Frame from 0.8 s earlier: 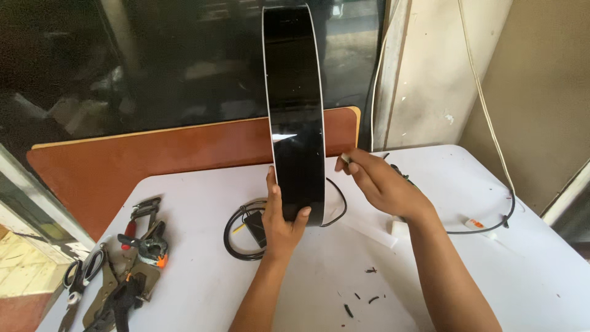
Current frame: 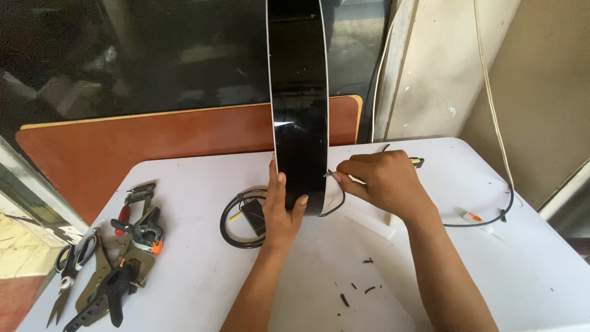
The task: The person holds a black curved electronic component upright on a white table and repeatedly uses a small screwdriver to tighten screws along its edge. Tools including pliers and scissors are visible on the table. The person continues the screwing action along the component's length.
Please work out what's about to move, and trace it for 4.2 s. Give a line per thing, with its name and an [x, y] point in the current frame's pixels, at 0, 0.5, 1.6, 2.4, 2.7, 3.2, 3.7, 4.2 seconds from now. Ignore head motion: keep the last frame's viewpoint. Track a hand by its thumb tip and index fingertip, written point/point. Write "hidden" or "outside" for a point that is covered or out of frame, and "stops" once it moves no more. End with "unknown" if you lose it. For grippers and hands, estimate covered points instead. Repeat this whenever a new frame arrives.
small hand tool with a yellow and black handle: [333, 174] [326, 183] [337, 163] [331, 161] [331, 165] [328, 169] [330, 163] [328, 176]
right hand: [334, 171]/[353, 182] [330, 179]/[347, 187] [342, 162]/[349, 169] [336, 159]/[347, 172] [335, 163]/[351, 175] [333, 165]/[350, 180] [336, 160]/[350, 176] [333, 172]/[354, 185]

